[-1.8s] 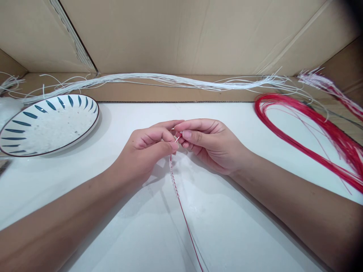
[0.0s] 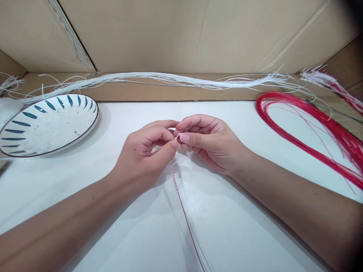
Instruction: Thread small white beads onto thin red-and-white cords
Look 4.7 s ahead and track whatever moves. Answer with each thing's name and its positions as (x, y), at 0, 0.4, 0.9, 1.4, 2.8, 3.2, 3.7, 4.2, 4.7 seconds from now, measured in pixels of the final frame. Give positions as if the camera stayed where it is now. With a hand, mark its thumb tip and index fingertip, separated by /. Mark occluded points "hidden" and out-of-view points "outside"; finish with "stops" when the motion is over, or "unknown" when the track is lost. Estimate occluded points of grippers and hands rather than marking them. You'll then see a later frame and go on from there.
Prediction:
red-and-white beaded cord: (176, 187) (176, 188) (175, 188) (178, 188) (171, 180) (174, 181) (173, 186) (174, 189) (175, 189)
left hand: (181, 142)/(180, 154) (181, 143)/(180, 154) (180, 144)/(179, 155) (183, 144)/(182, 154) (165, 134)/(167, 141) (166, 136)/(167, 141) (173, 141)/(174, 149) (179, 144)/(177, 153) (180, 146)/(177, 154)
right hand: (178, 138)/(181, 130) (179, 140)/(182, 129) (179, 141)/(182, 129) (179, 140)/(180, 125) (176, 144)/(169, 142) (178, 143)/(173, 149) (180, 129)/(180, 128) stops

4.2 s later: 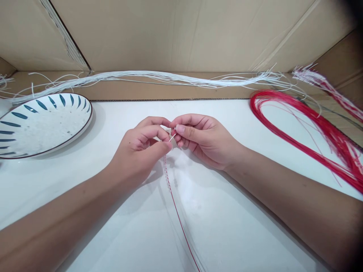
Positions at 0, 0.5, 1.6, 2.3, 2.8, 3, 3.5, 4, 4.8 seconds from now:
red-and-white beaded cord: (169, 187) (169, 187) (173, 185) (171, 185) (170, 185) (169, 185) (171, 185) (176, 179) (165, 178)
left hand: (173, 143)/(172, 151) (174, 144)/(172, 152) (171, 141)/(171, 151) (171, 141)/(170, 151) (171, 142)/(171, 152) (171, 142)/(171, 152) (171, 140)/(169, 151) (169, 136)/(166, 143) (158, 130)/(154, 139)
right hand: (174, 127)/(173, 127) (174, 128)/(175, 127) (174, 131)/(176, 128) (173, 134)/(176, 128) (173, 132)/(175, 129) (172, 134)/(173, 129) (169, 133)/(176, 138) (172, 126)/(174, 132) (175, 137)/(172, 141)

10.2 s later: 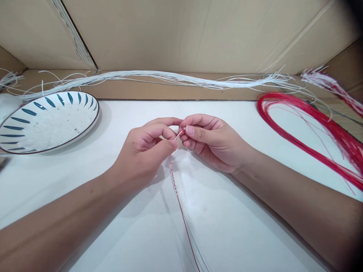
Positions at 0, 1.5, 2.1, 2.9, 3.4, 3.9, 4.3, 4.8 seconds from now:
red-and-white beaded cord: (175, 187) (175, 187) (175, 187) (173, 188) (177, 188) (181, 187) (168, 178) (170, 178)
left hand: (175, 142)/(178, 152) (175, 142)/(175, 153) (175, 142)/(175, 153) (177, 143)/(178, 154) (180, 136)/(176, 149) (178, 143)/(180, 147) (160, 128)/(161, 133) (165, 130)/(166, 136)
right hand: (185, 129)/(186, 126) (179, 132)/(180, 130) (180, 132)/(182, 128) (177, 141)/(178, 132) (178, 135)/(182, 141) (177, 130)/(181, 137) (178, 142)/(168, 135) (178, 142)/(166, 140)

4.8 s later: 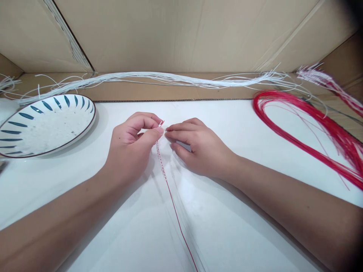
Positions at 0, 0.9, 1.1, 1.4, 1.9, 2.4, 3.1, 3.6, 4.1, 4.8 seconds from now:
red-and-white beaded cord: (166, 178) (167, 190) (169, 190) (170, 190) (169, 191) (169, 192) (171, 191) (171, 191) (171, 191) (176, 191)
left hand: (161, 131)/(161, 137) (171, 140)/(170, 149) (171, 141)/(171, 151) (171, 141)/(171, 150) (173, 142)/(173, 153) (173, 144)/(172, 154) (171, 142)/(169, 153) (172, 142)/(171, 152) (172, 143)/(171, 153) (175, 142)/(173, 151)
right hand: (175, 142)/(163, 140) (175, 131)/(176, 125) (176, 128)/(177, 123) (177, 128)/(175, 128) (176, 132)/(179, 133) (177, 135)/(179, 132) (172, 139)/(174, 134) (173, 137)/(174, 133) stops

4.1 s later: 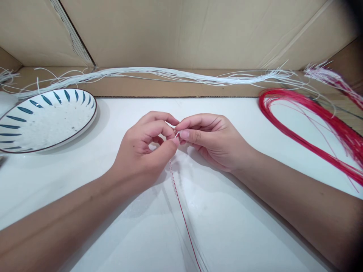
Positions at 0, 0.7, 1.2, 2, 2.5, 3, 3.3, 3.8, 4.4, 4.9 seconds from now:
red-and-white beaded cord: (176, 190) (180, 191) (174, 191) (183, 190) (180, 189) (173, 180) (173, 180) (174, 181) (173, 192) (172, 192)
left hand: (176, 140)/(175, 150) (179, 140)/(177, 149) (178, 141)/(177, 152) (183, 135)/(181, 150) (179, 139)/(180, 147) (164, 126)/(165, 134) (165, 127)/(165, 136) (169, 129)/(167, 137) (178, 141)/(176, 151) (176, 141)/(177, 150)
right hand: (178, 134)/(179, 130) (179, 132)/(181, 127) (177, 134)/(183, 140) (169, 136)/(181, 140) (178, 123)/(184, 131) (176, 143)/(166, 134) (177, 143)/(166, 137) (181, 136)/(173, 137) (177, 129)/(177, 127) (181, 124)/(180, 121)

